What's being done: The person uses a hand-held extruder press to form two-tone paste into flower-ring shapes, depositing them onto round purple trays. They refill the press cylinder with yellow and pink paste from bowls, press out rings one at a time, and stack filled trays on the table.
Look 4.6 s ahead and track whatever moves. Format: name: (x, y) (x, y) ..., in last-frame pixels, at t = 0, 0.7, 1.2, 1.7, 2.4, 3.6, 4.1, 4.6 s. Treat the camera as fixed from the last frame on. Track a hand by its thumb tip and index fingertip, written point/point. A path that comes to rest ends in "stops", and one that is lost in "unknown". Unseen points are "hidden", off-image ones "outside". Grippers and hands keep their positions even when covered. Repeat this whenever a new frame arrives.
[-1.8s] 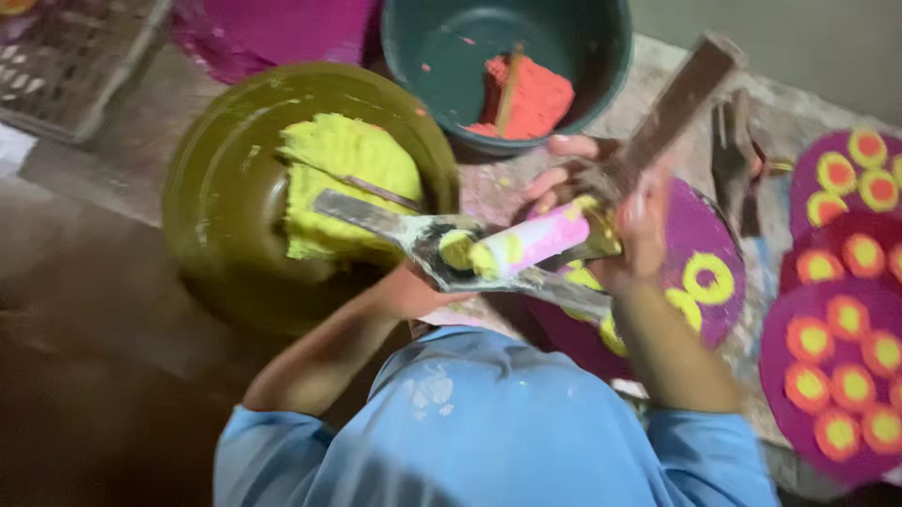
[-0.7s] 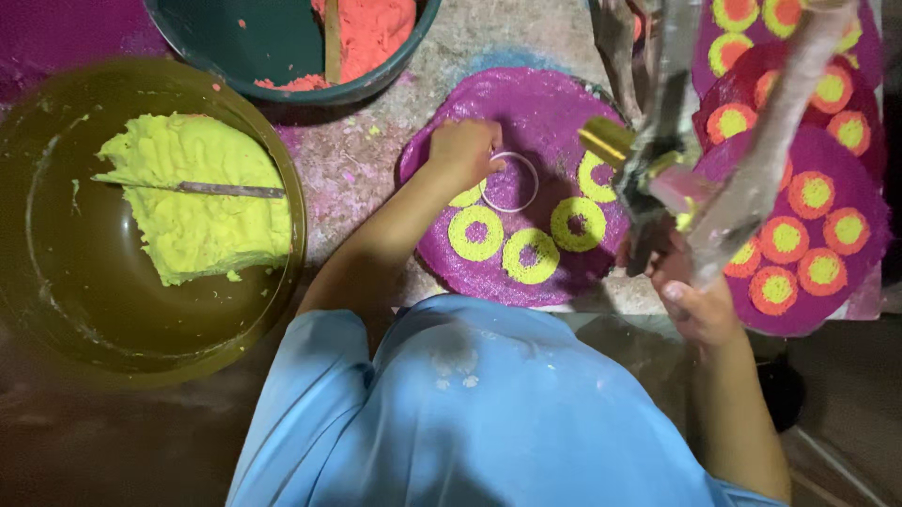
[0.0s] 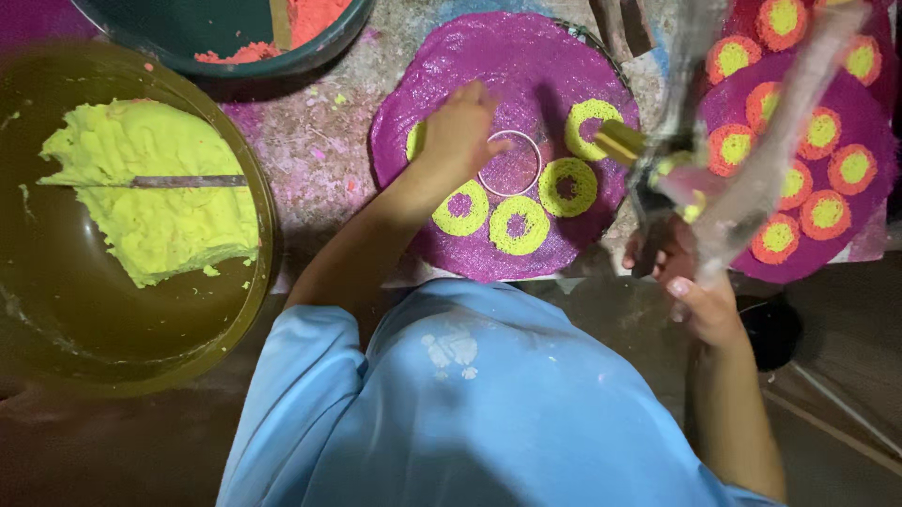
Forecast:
hand extruder press with yellow paste: (684, 183) (553, 119) (545, 122) (516, 119) (700, 161) (662, 163) (652, 169) (636, 168)
white ring mold: (509, 163) (509, 163) (509, 163) (509, 162) (509, 160) (431, 185) stops
left hand: (513, 140)/(498, 110) (427, 49)/(440, 15) (423, 42)/(449, 34) (407, 20)/(422, 25) (495, 198)/(532, 113) (453, 212)/(457, 166) (443, 204)/(424, 174) (435, 219)/(409, 176)
right hand: (681, 288)/(653, 228) (622, 131)/(603, 187) (595, 143)/(607, 207) (556, 146)/(565, 193) (778, 231)/(682, 211) (715, 232)/(625, 206) (704, 238)/(618, 213) (689, 237)/(609, 214)

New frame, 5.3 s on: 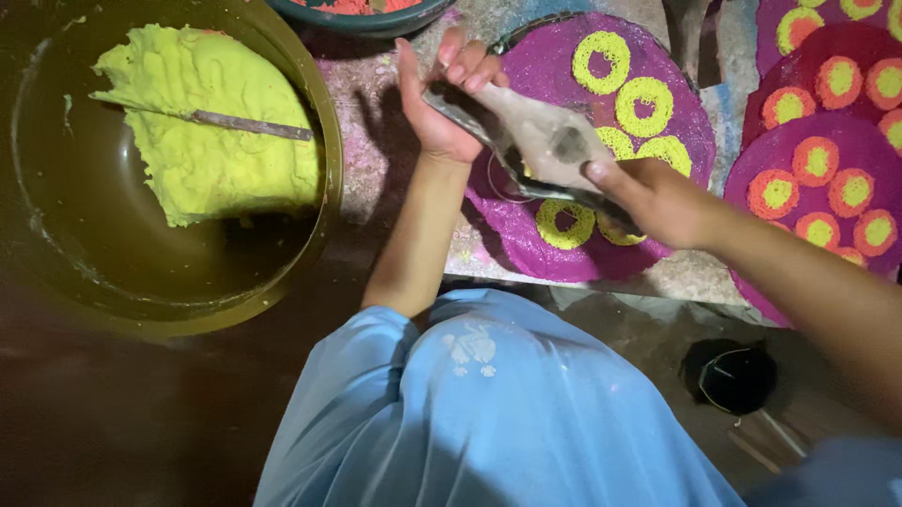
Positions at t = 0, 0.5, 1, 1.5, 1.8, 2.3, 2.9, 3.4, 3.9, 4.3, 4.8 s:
hand extruder press with yellow paste: (550, 145) (556, 128) (553, 147) (700, 137) (721, 175) (729, 189) (591, 65) (594, 59) (625, 73) (758, 98) (776, 174)
white ring mold: (516, 175) (516, 175) (516, 175) (523, 171) (541, 122) (559, 114) (553, 114) (553, 114) (553, 114) (552, 114) (525, 47)
left hand: (398, 44)/(440, 65) (430, 33)/(456, 57) (437, 59)/(459, 82) (507, 214)/(534, 127) (528, 166)/(541, 62) (568, 108)/(561, 45) outside outside outside (555, 157)/(553, 55) (538, 90)/outside
right hand: (593, 168)/(605, 212) (589, 151)/(603, 161) (596, 163)/(615, 198) (754, 195)/(681, 197) (774, 241)/(686, 231) (773, 252)/(693, 236) (630, 85)/(631, 130) (634, 80)/(645, 106) (675, 86)/(679, 119) (807, 152)/(731, 181) (790, 236)/(715, 237)

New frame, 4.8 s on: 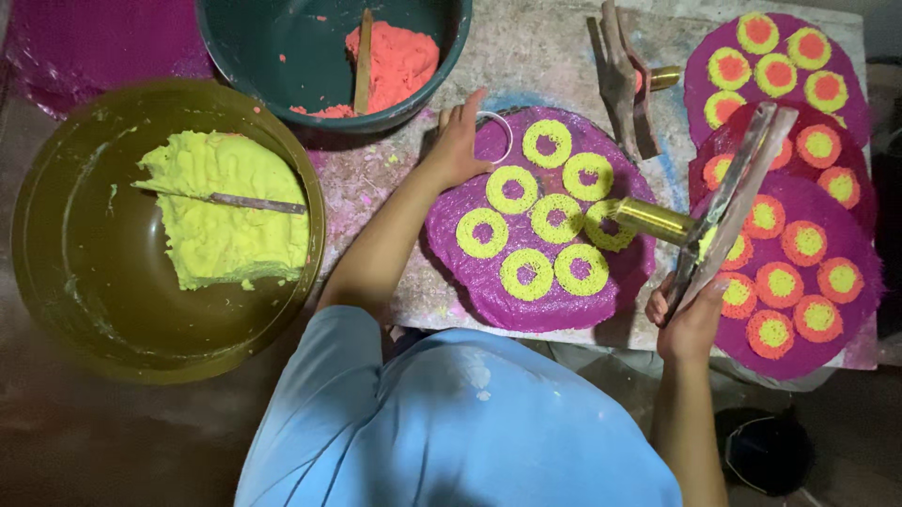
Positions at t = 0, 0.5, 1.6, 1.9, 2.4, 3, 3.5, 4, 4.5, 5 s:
hand extruder press with yellow paste: (708, 228) (689, 222) (199, 366) (136, 279) (99, 269) (85, 274) (98, 258) (152, 250) (122, 240) (158, 241)
dark-handled knife with yellow paste: (230, 200) (230, 200) (230, 200) (220, 193) (204, 182) (234, 263) (235, 226) (103, 268) (69, 244) (58, 292)
left hand: (498, 170)/(484, 79) (490, 109)/(484, 68) (172, 316)/(189, 306) (95, 331)/(155, 298) (137, 291)/(127, 281) (125, 286)/(73, 271) (111, 263)/(31, 238) (180, 275)/(167, 251) (160, 260)/(143, 232) (160, 256)/(159, 234)
right hand: (729, 282)/(670, 287) (711, 278)/(659, 278) (272, 350)/(289, 325) (196, 165)/(148, 165) (267, 179)/(267, 174) (262, 273)/(253, 259) (258, 208)/(263, 216) (178, 252)/(163, 239) (156, 227)/(137, 218) (120, 272)/(89, 259)

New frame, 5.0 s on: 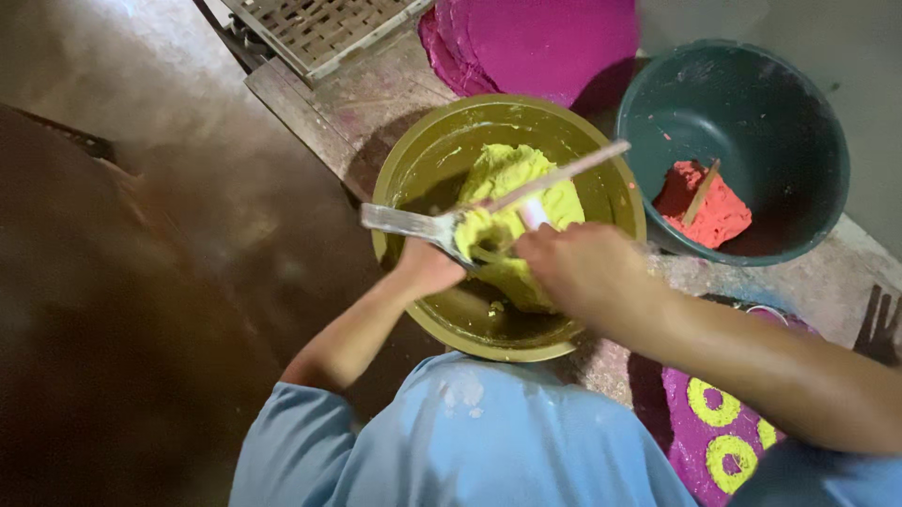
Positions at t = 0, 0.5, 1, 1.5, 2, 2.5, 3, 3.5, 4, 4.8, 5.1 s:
hand extruder press with yellow paste: (482, 223) (467, 202) (437, 163) (468, 176) (467, 216) (480, 216) (458, 167) (434, 139) (471, 161) (416, 132) (548, 235)
dark-handled knife with yellow paste: (500, 252) (517, 231) (516, 244) (546, 240) (518, 245) (507, 246) (516, 252) (568, 206) (572, 176) (500, 213) (525, 220)
left hand: (478, 236)/(482, 216) (465, 216)/(456, 163) (453, 178)/(406, 111) (470, 198)/(432, 135) (470, 243)/(470, 200) (469, 236)/(466, 188) (469, 186)/(456, 148) (443, 181)/(441, 153) (472, 219)/(472, 201) (450, 181)/(443, 157) (531, 291)/(541, 271)
right hand: (543, 267)/(523, 237) (568, 268)/(550, 240) (533, 265)/(516, 231) (563, 247)/(552, 237) (578, 268)/(570, 254) (536, 267)/(533, 254) (527, 269)/(512, 231) (577, 234)/(563, 201) (581, 192)/(577, 159) (515, 227)/(508, 197) (629, 236)/(664, 156)

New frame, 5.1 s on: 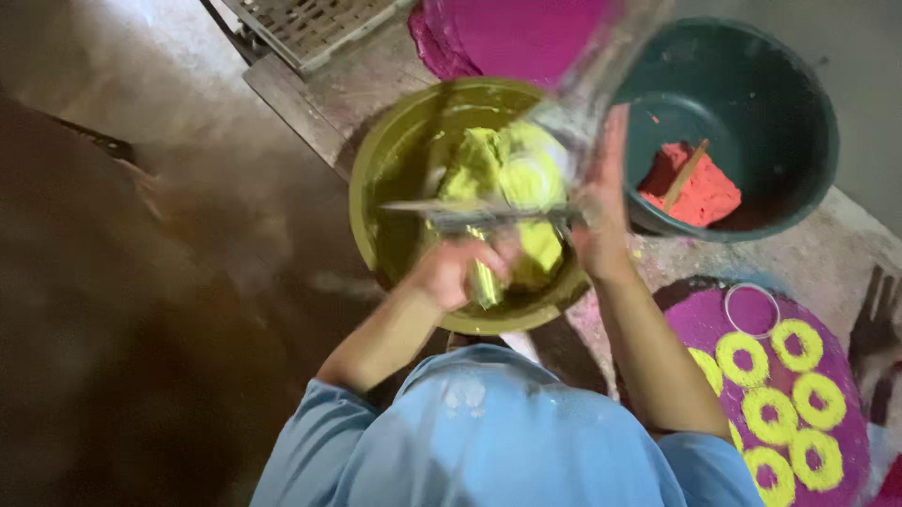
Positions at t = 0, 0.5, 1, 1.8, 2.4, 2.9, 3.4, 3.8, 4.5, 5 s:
hand extruder press with yellow paste: (507, 204) (689, 447) (818, 480) outside (837, 441) (811, 371) (808, 379) (792, 360) outside (894, 250)
white ring mold: (753, 310) (753, 310) (753, 310) (753, 310) (753, 310) (753, 310) (753, 310) (753, 310) (668, 375) (576, 352)
round purple tray with yellow rings: (761, 397) (761, 397) (761, 397) (765, 431) stops
dark-handled knife with yellow paste: (498, 203) (532, 217) stops
left hand: (495, 261)/(505, 243) (628, 414)/(660, 366) (783, 489)/(810, 450) (669, 412)/(664, 382) (777, 310)/(843, 303) (719, 254)/(743, 257) (718, 263)/(744, 270) (718, 235)/(734, 253) (684, 410)/(733, 338) (602, 391)/(619, 320)
right hand: (578, 198)/(616, 120) outside outside/(804, 501) outside outside/(780, 506) (865, 423)/(798, 463) (845, 424)/(815, 480) (817, 405)/(771, 416) outside (832, 263)/(901, 278)

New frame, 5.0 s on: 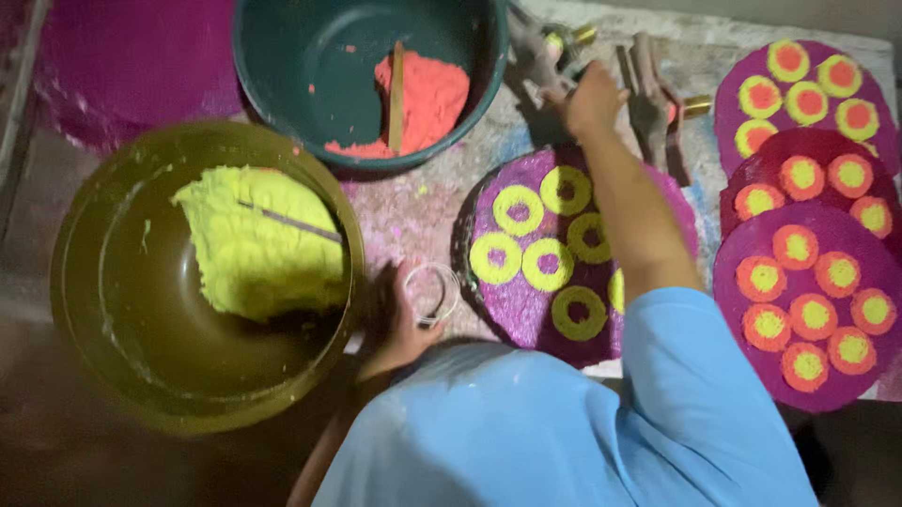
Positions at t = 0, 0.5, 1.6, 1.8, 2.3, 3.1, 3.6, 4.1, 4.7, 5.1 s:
hand extruder press with yellow paste: (547, 54) (533, 116) stops
hand extruder press with pink paste: (655, 106) (660, 103) (525, 239) (521, 243) (564, 257) (578, 243) (620, 227) (444, 454) (286, 294) (307, 134)
left hand: (448, 321)/(410, 263) (441, 311)/(416, 260) (410, 171)/(443, 195) (409, 176)/(442, 200) (455, 181)/(482, 206) (494, 165)/(532, 184) (538, 294)/(539, 245) outside/(490, 467) (220, 331)/(262, 313) (299, 183)/(318, 181)
right hand: (532, 87)/(587, 62) (654, 110)/(703, 89) (562, 264)/(569, 279) (560, 265)/(570, 285) (612, 276)/(615, 302) (619, 273)/(624, 291) (653, 269)/(643, 278) (495, 466)/(498, 392) (421, 315)/(421, 277) (336, 60)/(319, 14)

